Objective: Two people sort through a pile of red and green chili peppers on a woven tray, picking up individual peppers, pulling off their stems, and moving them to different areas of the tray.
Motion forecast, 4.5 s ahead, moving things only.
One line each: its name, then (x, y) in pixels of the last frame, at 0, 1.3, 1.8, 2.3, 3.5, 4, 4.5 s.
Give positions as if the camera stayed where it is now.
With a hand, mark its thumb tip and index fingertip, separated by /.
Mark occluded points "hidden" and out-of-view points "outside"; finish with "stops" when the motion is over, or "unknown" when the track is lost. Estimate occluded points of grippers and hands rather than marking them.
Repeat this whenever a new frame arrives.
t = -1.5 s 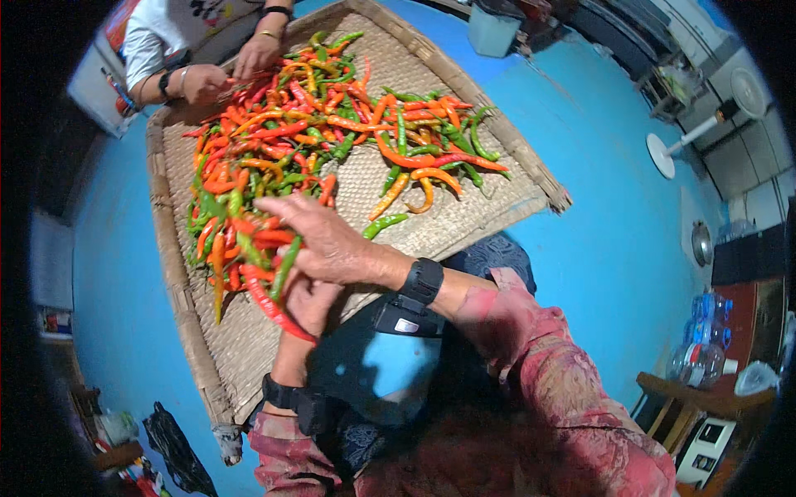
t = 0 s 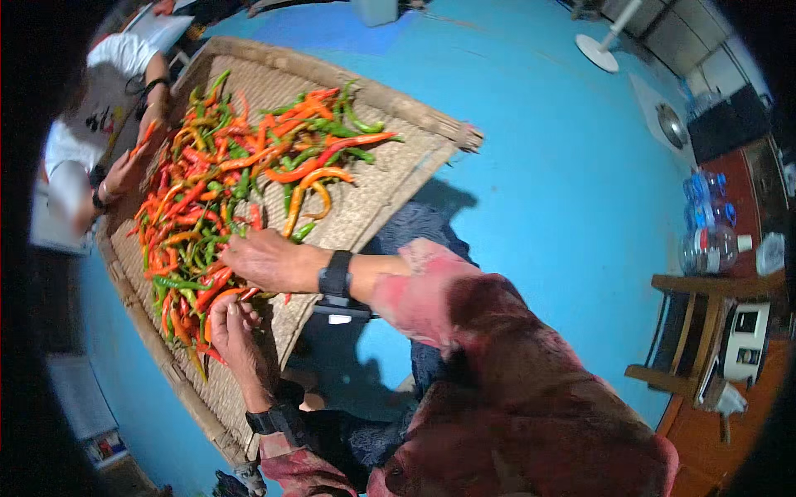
straight red chili: hidden hidden hidden hidden (242, 253) (226, 252) hidden
left hand: (229, 304)/(233, 297) (241, 297)/(245, 296) (261, 287)/(264, 287) (264, 271)/(268, 266) (307, 287)/(299, 286) (311, 293)/(301, 283) (317, 301)/(301, 281)
right hand: (246, 272)/(235, 258) (249, 255)/(256, 249) (265, 250)/(251, 228) (280, 253)/(258, 231) (267, 274)/(257, 256) (237, 267)/(235, 260) (253, 244)/(255, 223)

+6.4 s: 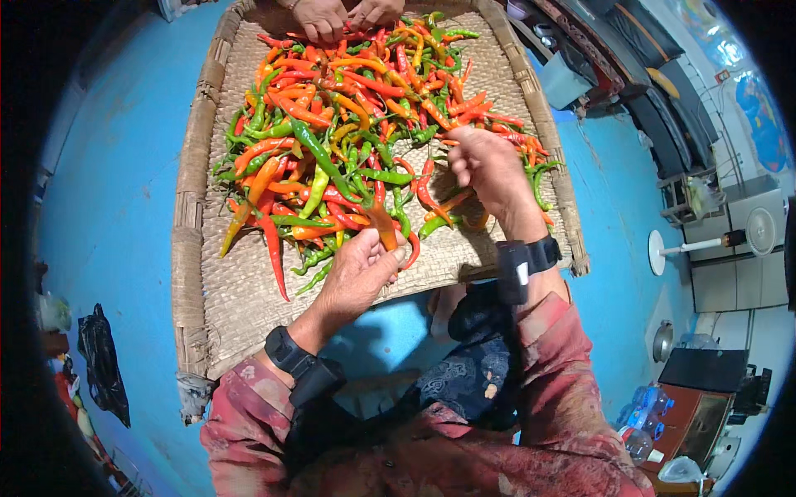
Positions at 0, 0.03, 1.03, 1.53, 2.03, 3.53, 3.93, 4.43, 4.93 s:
slender orange chili: hidden hidden hidden hidden hidden (454, 113) (520, 137) (555, 134) (541, 139)
small green chili: (435, 225) (435, 225) (435, 225) (435, 225) (432, 232) (492, 110) (558, 149) (589, 152) hidden
right hand: (477, 129)/(468, 138) (452, 144)/(451, 152) (482, 134)/(470, 126) (466, 135)/(459, 125) (446, 231)/(433, 216) (473, 121)/(474, 112) (542, 145)/(539, 145) (578, 137)/(569, 146) (543, 138)/(557, 133)

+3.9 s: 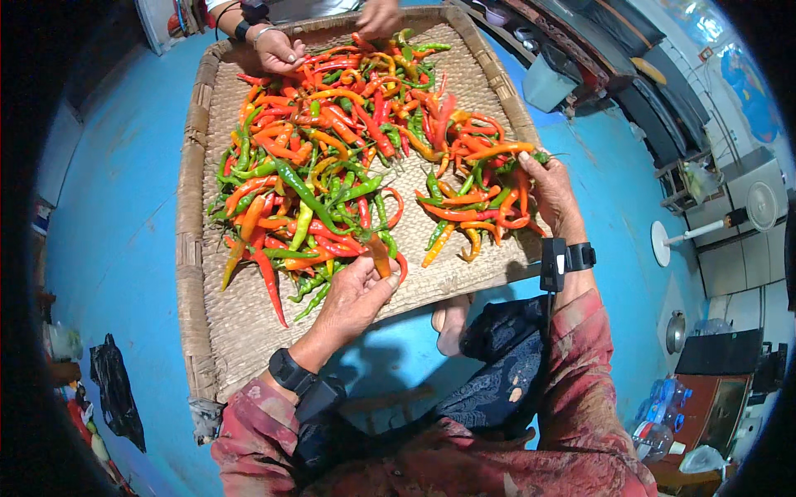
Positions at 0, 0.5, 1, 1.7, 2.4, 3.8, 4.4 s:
brownish orange chili: (379, 255) (373, 256) (376, 256) (395, 230) (504, 150) hidden hidden
slender orange chili: (500, 149) (534, 141) (520, 149) hidden hidden hidden hidden
small green chili: (537, 157) (568, 156) hidden hidden hidden hidden hidden
long dark green chili: (306, 194) (306, 194) (306, 194) (306, 194) (306, 194) (326, 183) (469, 112)
right hand: (522, 155)/(520, 155) (557, 141)/(550, 152) (521, 147)/(535, 141) (388, 213)/(394, 209) (502, 157)/(505, 145) (357, 231)/(369, 226) (493, 124)/(480, 128)

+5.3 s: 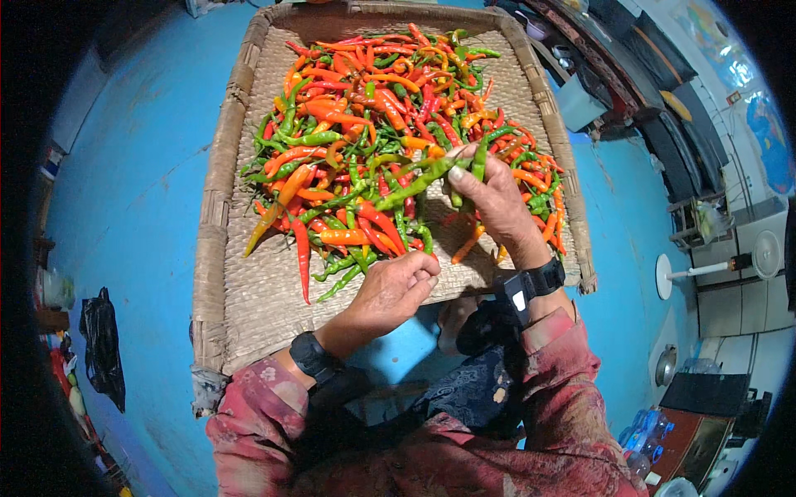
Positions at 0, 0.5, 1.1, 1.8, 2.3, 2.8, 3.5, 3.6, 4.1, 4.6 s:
long light green chili: (419, 181) (499, 161) (525, 158) (534, 171) (557, 167) (534, 164) stops
medium green chili: (479, 162) (547, 152) (565, 148) (561, 160) (599, 169) (586, 162) (564, 178) stops
curved yellow-orange chili: hidden (442, 176) (442, 176) (442, 176) (442, 176) (442, 176) (442, 176) (442, 176) (430, 177) (470, 156)
right hand: (451, 170)/(447, 168) (517, 149)/(515, 154) (545, 138)/(540, 144) (541, 158)/(557, 148) (597, 173)/(593, 167) (581, 167)/(579, 158) (518, 159)/(519, 149) (469, 177)/(469, 163) (434, 191)/(443, 179) (482, 166)/(477, 154)

